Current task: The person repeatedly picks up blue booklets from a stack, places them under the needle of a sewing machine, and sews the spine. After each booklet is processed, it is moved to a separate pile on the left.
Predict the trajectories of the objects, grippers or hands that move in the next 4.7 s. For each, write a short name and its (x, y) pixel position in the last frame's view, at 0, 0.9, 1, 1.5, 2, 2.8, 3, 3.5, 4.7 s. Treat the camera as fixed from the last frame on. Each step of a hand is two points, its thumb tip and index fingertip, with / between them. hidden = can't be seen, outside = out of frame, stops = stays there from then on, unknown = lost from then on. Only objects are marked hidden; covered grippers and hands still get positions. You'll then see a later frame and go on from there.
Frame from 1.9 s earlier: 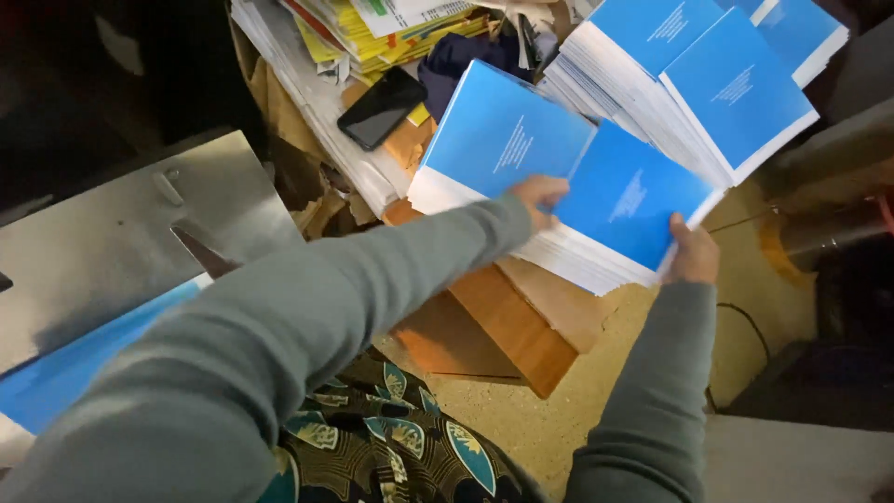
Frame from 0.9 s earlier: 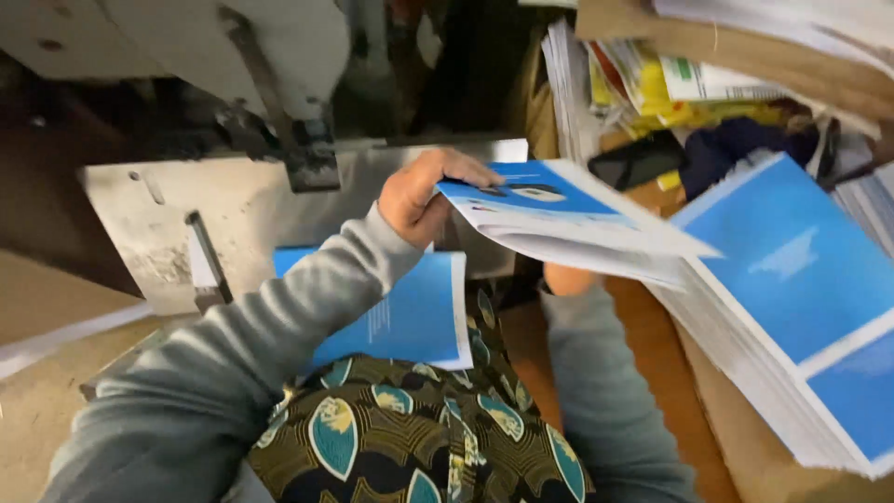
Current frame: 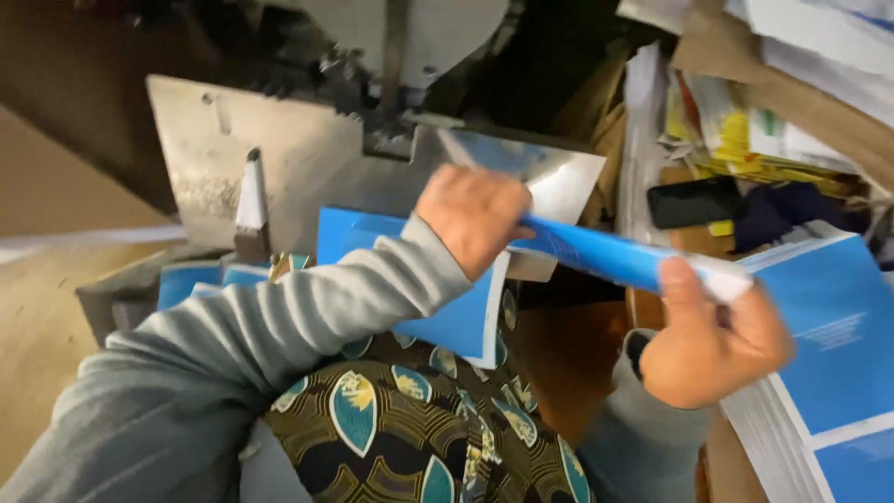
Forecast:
blue booklet: (622, 258) (513, 198) (506, 199) (336, 181) (335, 171) (398, 178) (390, 187) (359, 269) outside
blue booklet: (440, 310) (440, 310) (440, 310) (440, 310) (440, 310) (440, 310) (440, 310) (440, 310) (77, 451)
left hand: (511, 216)/(509, 210) (443, 159)/(442, 167) (434, 153)/(434, 160) (261, 114)/(255, 116) (261, 107)/(244, 110) (353, 160)/(323, 140) (352, 209)/(331, 198) (317, 242)/(284, 209) outside
right hand: (666, 255)/(683, 260) (583, 197)/(607, 206) (578, 179)/(615, 186) (414, 129)/(428, 125) (424, 127)/(425, 123) (420, 132)/(421, 127) (408, 173)/(410, 124) (412, 250)/(413, 209) (264, 268)/(243, 228)

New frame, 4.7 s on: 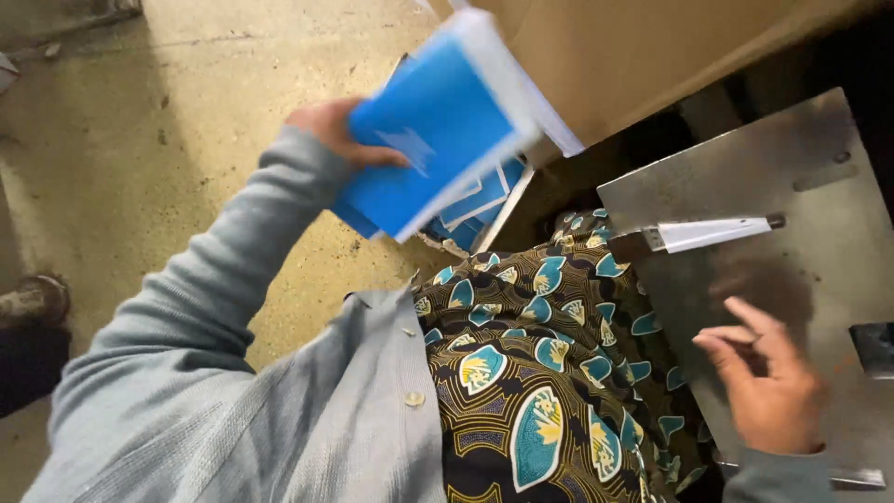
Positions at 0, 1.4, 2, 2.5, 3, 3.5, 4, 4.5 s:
left hand: (420, 174)/(397, 122) outside outside outside outside outside outside outside
right hand: (704, 341)/(736, 298) outside outside outside outside outside outside outside

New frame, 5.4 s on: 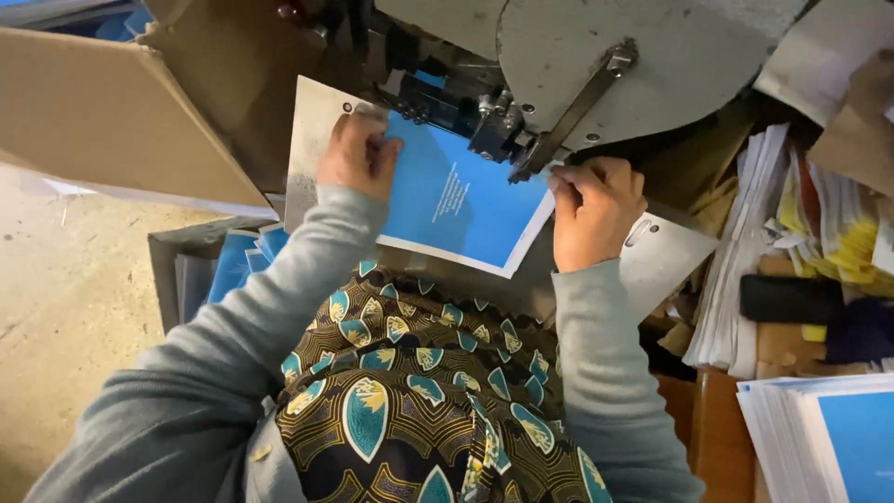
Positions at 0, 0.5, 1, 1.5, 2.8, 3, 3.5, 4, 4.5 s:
blue booklet: (461, 196) (508, 220) (358, 304) (92, 299) hidden hidden hidden hidden hidden
blue booklet: hidden hidden hidden hidden outside outside outside outside (722, 467)
left hand: (404, 144)/(387, 133) (462, 194)/(445, 177) (334, 320)/(325, 298) (68, 324)/(67, 319) outside outside outside (756, 492)/(769, 469) (610, 389)/(659, 381)
right hand: (552, 177)/(559, 174) (546, 181)/(553, 177) (432, 303)/(427, 299) (352, 309)/(359, 313) outside outside outside outside outside

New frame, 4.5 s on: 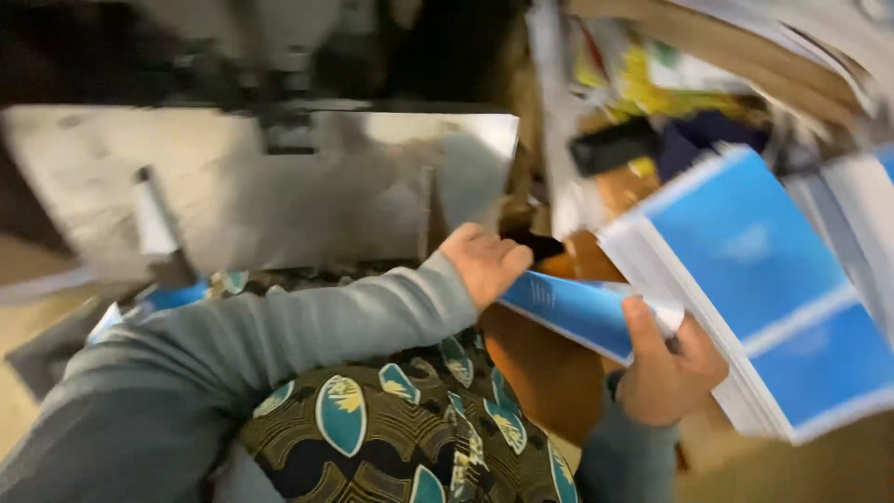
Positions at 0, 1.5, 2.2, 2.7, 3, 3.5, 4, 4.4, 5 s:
blue booklet: (587, 310) (272, 176) (340, 177) (235, 272) (55, 333) (100, 391) hidden hidden hidden
blue booklet: (733, 245) (733, 245) (733, 245) (733, 245) (733, 245) (733, 245) (733, 245) (739, 244) (815, 281)
left hand: (480, 288)/(512, 262) (145, 126)/(126, 129) (266, 191)/(239, 178) (111, 307)/(45, 275) outside (86, 467)/(52, 488) (329, 218)/(350, 185) (694, 230)/(690, 220) (768, 277)/(835, 210)
right hand: (639, 304)/(671, 365) (327, 112)/(341, 110) (313, 145)/(310, 113) (236, 284)/(239, 267) (192, 300)/(211, 306) (237, 311)/(245, 315) (690, 320)/(679, 327) (862, 374)/(824, 356) (864, 319)/outside

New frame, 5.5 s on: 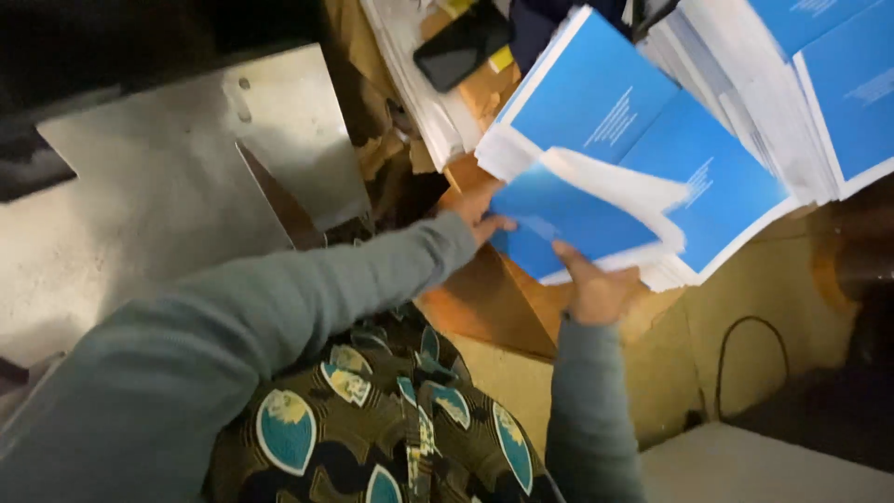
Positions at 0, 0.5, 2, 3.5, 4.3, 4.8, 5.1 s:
blue booklet: (587, 221) (541, 235) outside outside outside hidden hidden
left hand: (525, 213)/(520, 179) (438, 221)/(452, 213) outside outside outside (318, 174)/(361, 153) (597, 175)/(620, 140)
right hand: (536, 228)/(602, 215) (598, 268)/(616, 246) (27, 116)/(38, 111) outside (111, 371)/(139, 372) (565, 218)/(559, 225) (802, 238)/(801, 237)

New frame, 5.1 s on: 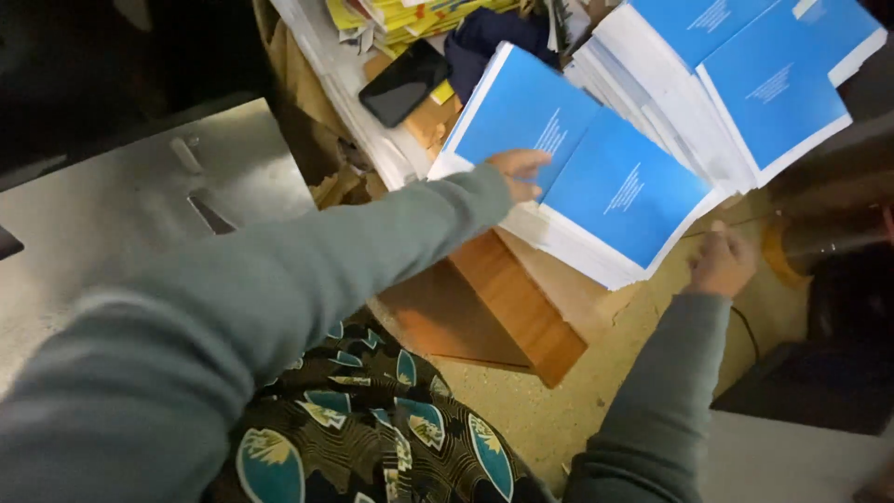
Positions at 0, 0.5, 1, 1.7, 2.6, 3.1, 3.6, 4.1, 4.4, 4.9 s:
blue booklet: (624, 189) (700, 215) (576, 207) (486, 250) (145, 96) outside outside outside outside outside
left hand: (537, 190)/(553, 157) (591, 195)/(617, 156) (497, 211)/(496, 185) (408, 251)/(429, 219) (22, 149)/(49, 174) outside outside outside outside outside
right hand: (720, 225)/(720, 224) (755, 243)/(790, 232) (569, 275)/(589, 254) (548, 270)/(560, 247) (276, 122)/(286, 100) (58, 179)/(73, 148) outside outside outside outside

